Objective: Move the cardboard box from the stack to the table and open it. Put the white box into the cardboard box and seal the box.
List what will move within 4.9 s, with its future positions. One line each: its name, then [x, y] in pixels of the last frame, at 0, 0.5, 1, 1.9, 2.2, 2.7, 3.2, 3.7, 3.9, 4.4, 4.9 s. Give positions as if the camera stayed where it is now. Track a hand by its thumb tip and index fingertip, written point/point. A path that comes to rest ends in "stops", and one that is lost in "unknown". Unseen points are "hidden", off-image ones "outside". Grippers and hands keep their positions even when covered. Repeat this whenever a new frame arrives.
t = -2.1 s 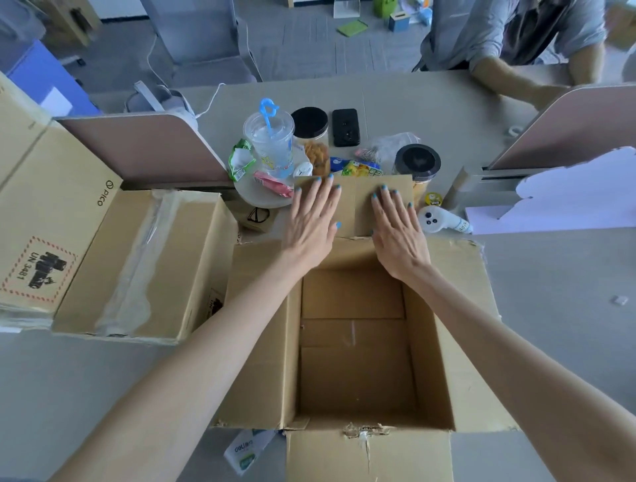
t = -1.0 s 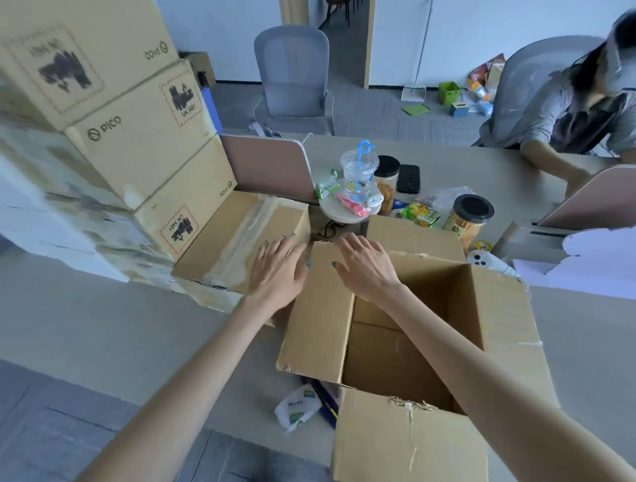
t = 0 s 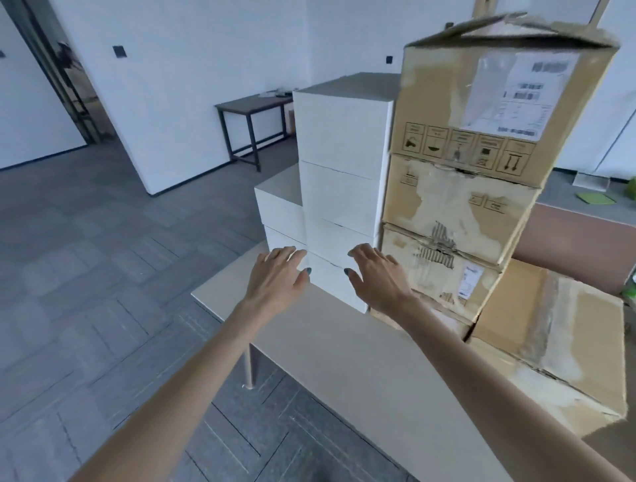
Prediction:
white box: [281, 202] [281, 202] [281, 202] [286, 183] [287, 183] [264, 180] [201, 199] [136, 273] [139, 311] [307, 411] outside
left hand: [305, 270]/[300, 255] [251, 211]/[253, 207] [258, 204]/[268, 183] [266, 181]/[273, 173] [266, 186]/[273, 176] [244, 186]/[253, 173] [169, 207]/[188, 191] [110, 275]/[132, 250] [103, 304]/[144, 278] [262, 384]/[296, 346] outside
right hand: [348, 267]/[352, 252] [283, 219]/[290, 211] [285, 211]/[294, 200] [291, 187]/[308, 196] [285, 185]/[306, 195] [256, 189]/[277, 192] [193, 222]/[215, 218] [110, 309]/[138, 309] [110, 355]/[138, 362] outside outside

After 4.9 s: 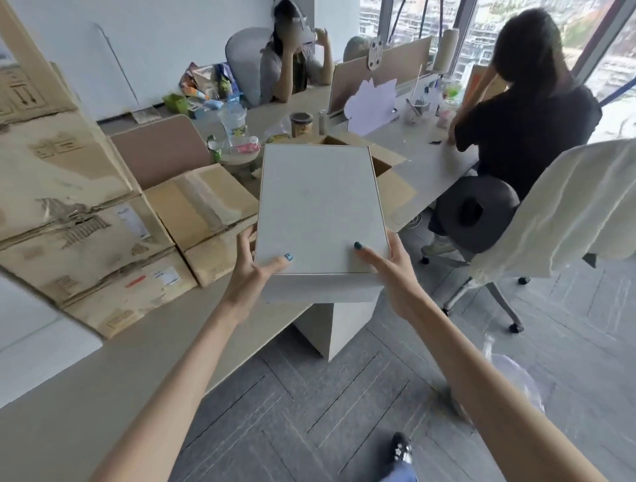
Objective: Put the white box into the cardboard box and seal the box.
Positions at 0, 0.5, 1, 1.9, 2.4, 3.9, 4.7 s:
brown cardboard box: [386, 179] [386, 179] [386, 179] [386, 179] [386, 179] [350, 165] [340, 166]
white box: [321, 219] [350, 143] [346, 119] [353, 132] [346, 148] [340, 142] [340, 142]
left hand: [290, 258]/[267, 225] [342, 168]/[312, 155] [339, 139]/[317, 128] [351, 140]/[328, 139] [351, 164]/[328, 162] [348, 189]/[322, 176] [319, 160]/[306, 152]
right hand: [356, 244]/[370, 225] [382, 150]/[380, 144] [370, 121]/[369, 120] [369, 125]/[364, 127] [363, 150]/[362, 150] [385, 165]/[375, 143] [343, 144]/[334, 138]

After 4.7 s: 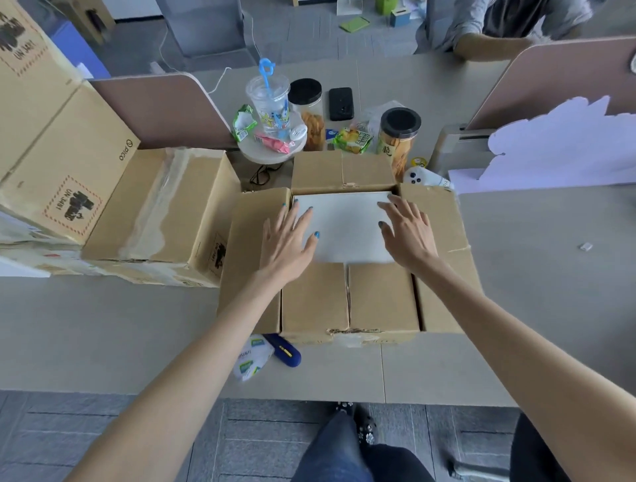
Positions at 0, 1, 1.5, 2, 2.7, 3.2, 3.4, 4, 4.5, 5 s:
roll of clear packing tape: [252, 358] [252, 358] [252, 358] [252, 358] [252, 358] [252, 358] [252, 358] [252, 358] [252, 354] [208, 330]
blue utility knife: [282, 349] [282, 349] [282, 349] [282, 349] [282, 349] [282, 349] [282, 349] [282, 349] [282, 349] [260, 288]
left hand: [312, 233]/[309, 206] [286, 186]/[298, 198] [273, 190]/[266, 187] [282, 161]/[284, 154] [315, 222]/[318, 202] [320, 233]/[318, 209] [321, 229]/[319, 206] [255, 314]/[254, 287] [251, 355]/[246, 357] [197, 348]/[200, 334]
right hand: [383, 223]/[382, 201] [397, 176]/[392, 181] [404, 183]/[401, 179] [368, 165]/[380, 158] [357, 220]/[352, 191] [353, 233]/[354, 210] [352, 230]/[353, 212] [322, 286]/[313, 264] [301, 319]/[286, 315] [237, 305]/[246, 305]

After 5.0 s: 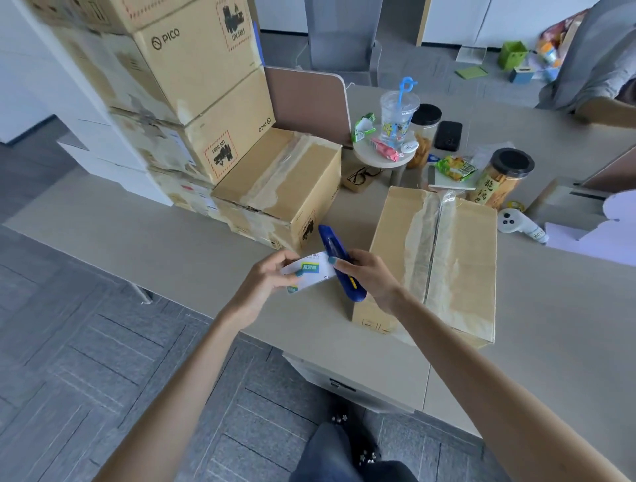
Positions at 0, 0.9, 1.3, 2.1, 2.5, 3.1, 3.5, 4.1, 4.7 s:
brown cardboard box: [429, 266] [429, 266] [422, 268] [388, 279] stops
roll of clear packing tape: [309, 271] [388, 225] [425, 215] [405, 238] [414, 236] [404, 258] [405, 255] [405, 257] [405, 249]
blue utility knife: [342, 263] [459, 214] [463, 192] [455, 231] [456, 208] [442, 218] [427, 246] [437, 256] [423, 220]
left hand: [301, 280]/[304, 271] [404, 215]/[380, 220] [431, 208]/[424, 210] [405, 241]/[403, 236] [417, 227]/[408, 230] [414, 235]/[400, 241] [407, 237]/[399, 232] [408, 237]/[399, 234] [413, 218]/[396, 227]
right hand: [333, 263]/[336, 267] [458, 209]/[463, 214] [473, 194]/[479, 193] [462, 232]/[469, 233] [470, 216]/[470, 213] [454, 221]/[456, 219] [440, 240]/[445, 244] [428, 247]/[441, 253] [437, 207]/[432, 208]

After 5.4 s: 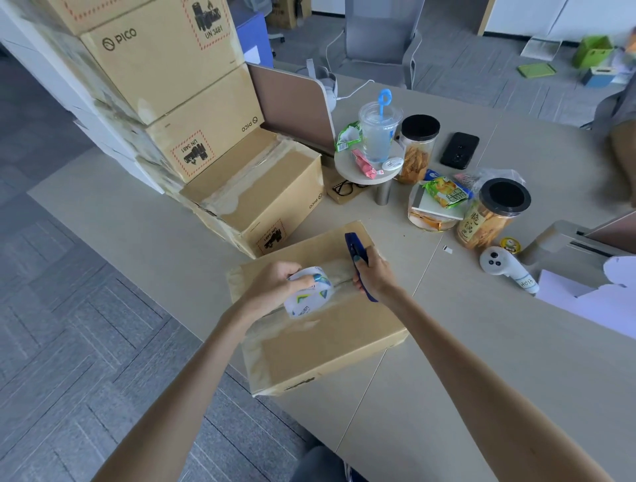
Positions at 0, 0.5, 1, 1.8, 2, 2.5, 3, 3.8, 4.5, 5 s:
brown cardboard box: [316, 308] [316, 308] [316, 308] [316, 308] [351, 292] [368, 284] [360, 288] [336, 294] stops
roll of clear packing tape: [308, 291] [223, 321] [198, 339] [238, 338] [261, 332] [268, 330] [243, 349] [239, 352] [227, 353] [218, 358]
blue utility knife: [360, 262] [360, 255] [360, 252] [275, 276] [285, 283] [302, 277] [306, 282] [286, 327] [283, 310] [308, 268]
left hand: [315, 280]/[289, 286] [246, 309]/[210, 314] [208, 325]/[182, 336] [242, 325]/[223, 339] [269, 317]/[248, 331] [275, 326]/[254, 332] [261, 332]/[253, 323] [257, 318]/[255, 325] [243, 320]/[239, 326] [233, 325]/[229, 332]
right hand: [360, 259]/[360, 263] [360, 260]/[359, 260] [360, 262]/[359, 260] [273, 286]/[271, 285] [285, 293]/[282, 291] [305, 284]/[307, 285] [296, 307]/[300, 292] [292, 354]/[285, 345] [290, 353]/[279, 329] [292, 309]/[308, 281]

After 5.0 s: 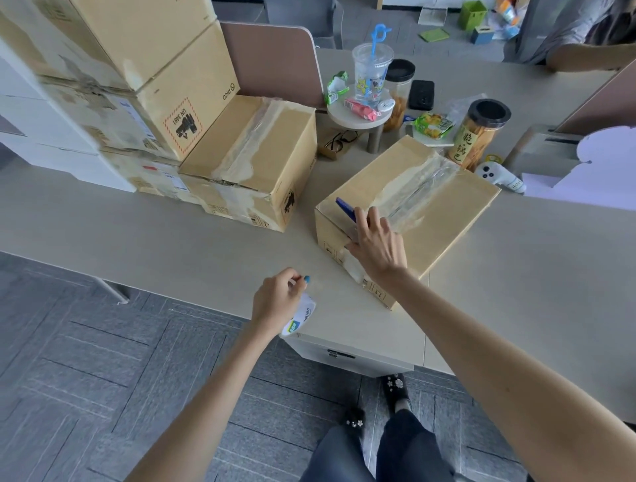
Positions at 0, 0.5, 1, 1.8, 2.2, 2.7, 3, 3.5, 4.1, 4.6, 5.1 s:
brown cardboard box: [405, 214] [405, 214] [405, 214] [405, 214] [405, 214] [418, 207] [419, 203] [428, 197] [426, 201] [431, 192] [435, 186]
roll of clear packing tape: [298, 313] [297, 311] [306, 301] [307, 286] [316, 293] [301, 294] stops
blue utility knife: [348, 211] [359, 227] [332, 268] [332, 285] stops
left hand: [301, 279]/[298, 288] [305, 272]/[297, 282] [305, 270]/[308, 278] [311, 276]/[301, 262] [312, 285]/[311, 277] [368, 230]/[367, 226] [400, 226]/[388, 205] [397, 219]/[393, 197] [381, 221]/[340, 215] [375, 210]/[350, 190] [389, 219]/[349, 208]
right hand: [353, 247]/[362, 216] [349, 232]/[361, 229] [322, 266]/[323, 266] [356, 256]/[350, 250] [379, 232]/[365, 233] [404, 210]/[398, 206] [425, 203]/[412, 179] [429, 198]/[413, 176] [457, 181]/[450, 157] [464, 178]/[461, 171] [472, 179]/[457, 165]

